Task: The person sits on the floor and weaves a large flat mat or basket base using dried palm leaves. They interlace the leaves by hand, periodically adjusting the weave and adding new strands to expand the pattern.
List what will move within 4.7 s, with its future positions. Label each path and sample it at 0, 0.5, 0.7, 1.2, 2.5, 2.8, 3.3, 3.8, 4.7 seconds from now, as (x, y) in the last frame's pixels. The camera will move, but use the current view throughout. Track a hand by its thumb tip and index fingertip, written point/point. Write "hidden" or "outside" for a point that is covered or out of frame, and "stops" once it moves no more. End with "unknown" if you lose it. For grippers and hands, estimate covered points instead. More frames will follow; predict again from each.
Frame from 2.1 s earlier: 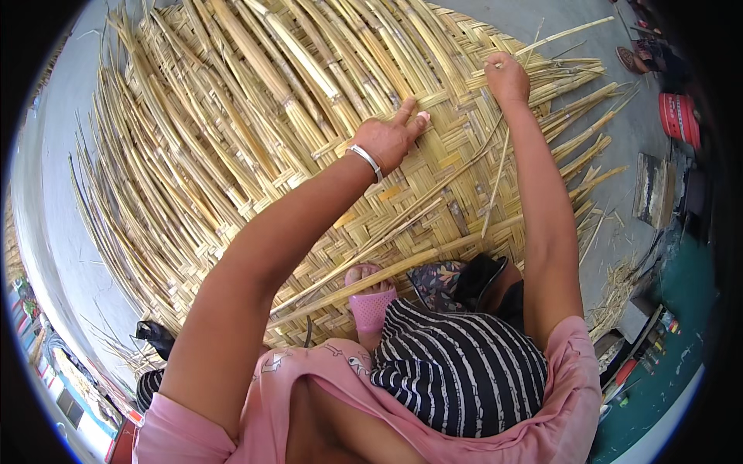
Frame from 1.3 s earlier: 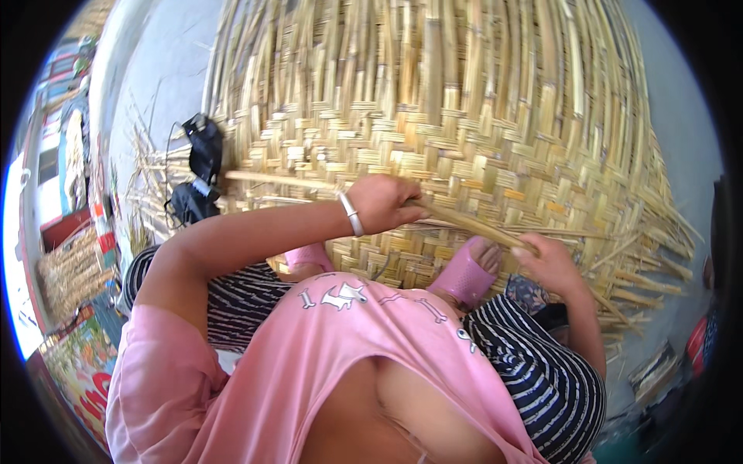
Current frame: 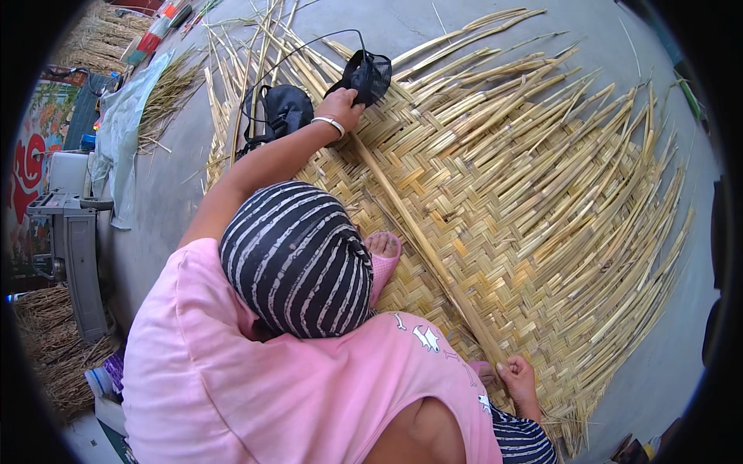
long flattened reed strip: (418, 232) (503, 161) (481, 190) (547, 280) (561, 239) stops
black pouch with cable: (365, 79) (294, 95) (351, 128) (370, 129) stops
partly woven reed strand: hidden hidden hidden hidden (563, 196) (573, 205) (577, 205) (575, 212) (585, 226)
partly woven reed strand: hidden hidden hidden hidden (585, 259) (587, 259) (590, 265) (593, 269) (607, 244)
left hand: (363, 106)/(353, 97) (284, 120)/(276, 121) (342, 166)/(332, 156) (528, 257)/(559, 235) (552, 215)/(547, 213) (559, 215)/(558, 206) (559, 221)/(560, 203) (568, 226)/(564, 229) (574, 259)/(567, 257)
right hand: (499, 365)/(503, 365) (573, 333)/(577, 336) (550, 338)/(559, 340) (551, 321)/(562, 324) (574, 265)/(587, 261) (573, 261)/(572, 262) (575, 263)/(572, 258) (579, 268)/(577, 262) (601, 245)/(596, 233)

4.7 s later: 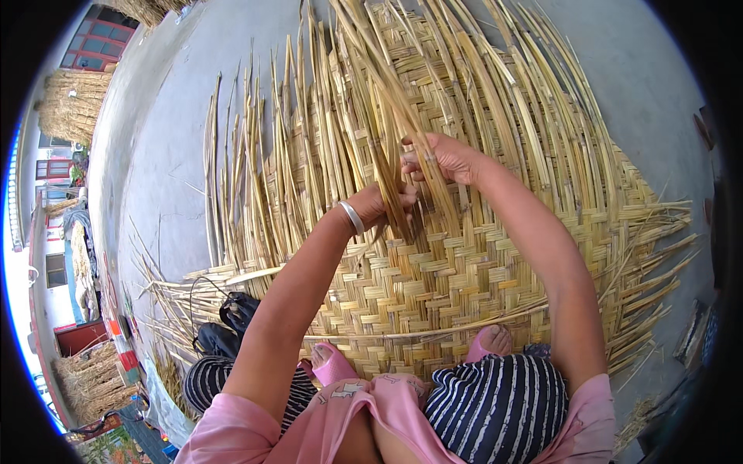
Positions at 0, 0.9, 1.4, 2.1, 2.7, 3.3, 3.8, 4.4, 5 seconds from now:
long flattened reed strip: (265, 273) (307, 234) (301, 244) (413, 188) (417, 203) (414, 203) (422, 205) (468, 196) (476, 195)
partly woven reed strand: (381, 162) (384, 139) (375, 148) (378, 143) (357, 132) (260, 73) (204, 45) (361, 140) (361, 140)
partly woven reed strand: (416, 133) (430, 92) (455, 91) (479, 113) (453, 124) (485, 118) (500, 114) (504, 131) (504, 131)
left hand: (411, 192)/(412, 195) (400, 202)/(403, 193) (403, 203)/(407, 202) (395, 177)/(398, 181) (344, 70)/(383, 74) (203, 25)/outside outside (309, 111)/(302, 117) (353, 207)/(336, 211)
right hand: (405, 150)/(402, 143) (440, 116)/(447, 104) (450, 137)/(457, 126) (470, 142)/(476, 137) (467, 163)/(465, 153) (478, 161)/(476, 162) (479, 168)/(481, 167) (512, 170)/(501, 172) (515, 175)/(507, 179)

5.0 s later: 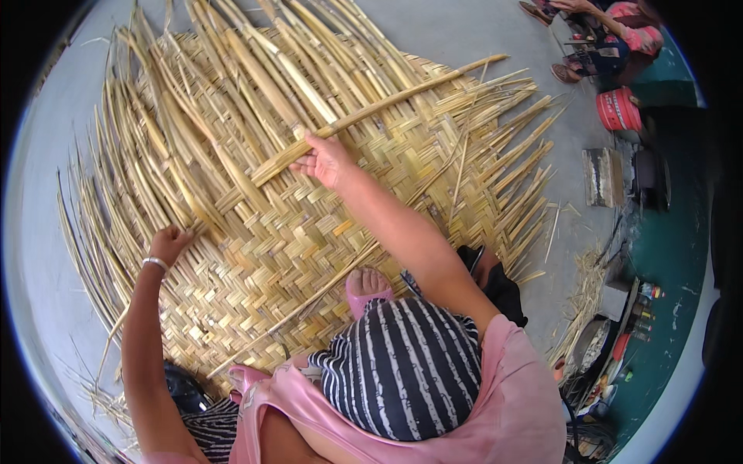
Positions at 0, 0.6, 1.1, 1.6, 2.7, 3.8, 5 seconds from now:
long flattened reed strip: (273, 166) (280, 174) (280, 185) (285, 181) (312, 162) (265, 150) (255, 153)
left hand: (190, 233)/(179, 243) (209, 232)/(198, 243) (230, 240)/(216, 218) (250, 232)/(242, 206) (289, 186)/(278, 184) (276, 169)/(269, 183) (268, 171)/(265, 183)
right hand: (308, 130)/(305, 137) (321, 135)/(328, 142) (325, 143)/(332, 145) (344, 130)/(346, 128) (356, 122)/(343, 134) (288, 135)/(285, 134) (290, 151)/(290, 148)

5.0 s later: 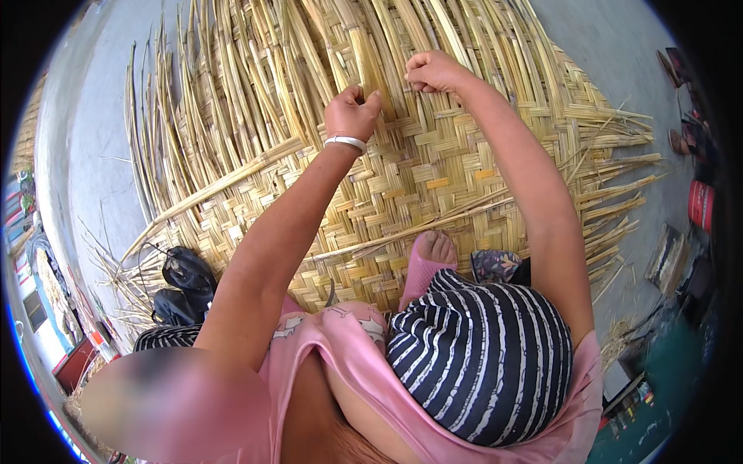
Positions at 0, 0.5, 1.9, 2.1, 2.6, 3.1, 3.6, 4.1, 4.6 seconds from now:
long flattened reed strip: (367, 72) (367, 62) (434, 90) (433, 87) (434, 105) (472, 95) (421, 52) (409, 53) (429, 58)
left hand: (376, 95)/(368, 106) (377, 97)/(366, 94) (382, 105)/(378, 96) (378, 109)/(377, 98) (374, 122)/(383, 109) (456, 107)/(442, 98) (432, 87)/(416, 91) (424, 85)/(411, 86) (434, 90)/(423, 83)
right hand: (407, 83)/(407, 80) (389, 76)/(395, 75) (483, 67)/(474, 62) (466, 67)/(459, 64) (470, 89)/(469, 87) (534, 78)/(498, 79) (437, 34)/(438, 38) (423, 41)/(430, 31) (440, 32)/(433, 28)

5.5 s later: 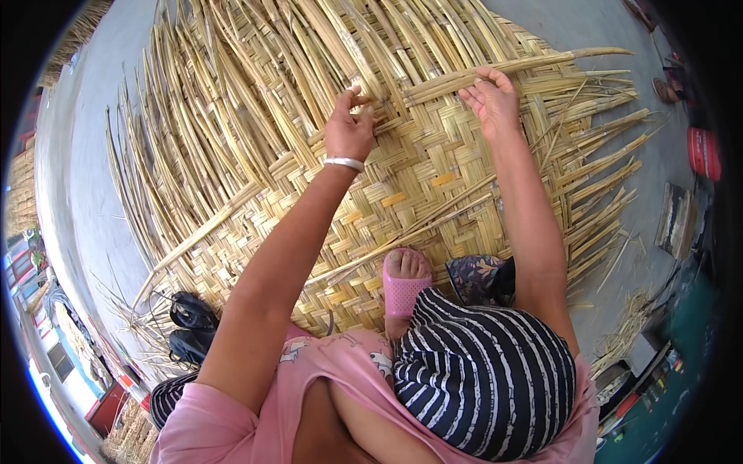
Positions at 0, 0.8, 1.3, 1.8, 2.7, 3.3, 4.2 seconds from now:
long flattened reed strip: (424, 90) (427, 100) (452, 89) (427, 67) (390, 62) (406, 64) (408, 60)
left hand: (370, 106)/(362, 92) (376, 131)/(377, 117) (438, 106)/(426, 89) (435, 86)/(419, 90) (413, 82)/(402, 95) (426, 95)/(417, 91) (424, 99)/(421, 93)
right hand: (476, 78)/(478, 71) (463, 82)/(461, 78) (510, 63)/(491, 67) (440, 12)/(423, 36) (411, 47)/(411, 41) (418, 45)/(416, 39) outside

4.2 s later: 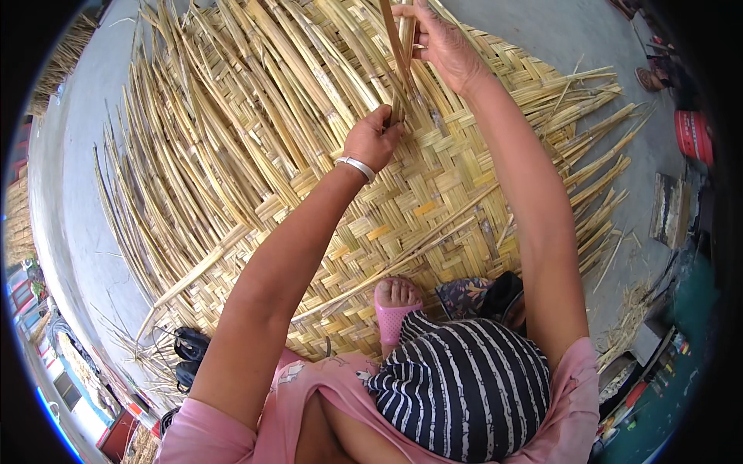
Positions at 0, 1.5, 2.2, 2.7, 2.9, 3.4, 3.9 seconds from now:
long flattened reed strip: (381, 87) (440, 108) (438, 112) (467, 96) (474, 93) (430, 65) (414, 61)
left hand: (400, 127)/(397, 120) (402, 154)/(397, 124) (397, 155)/(386, 128) (445, 120)/(437, 95) (462, 110)/(439, 99) (442, 88)/(427, 91) (432, 85)/(422, 95)
right hand: (409, 7)/(394, 22) (457, 95)/(458, 86) (451, 95)/(460, 88) (531, 81)/(509, 79) (535, 76)/(515, 75) (444, 34)/(437, 46) (428, 45)/(429, 41)

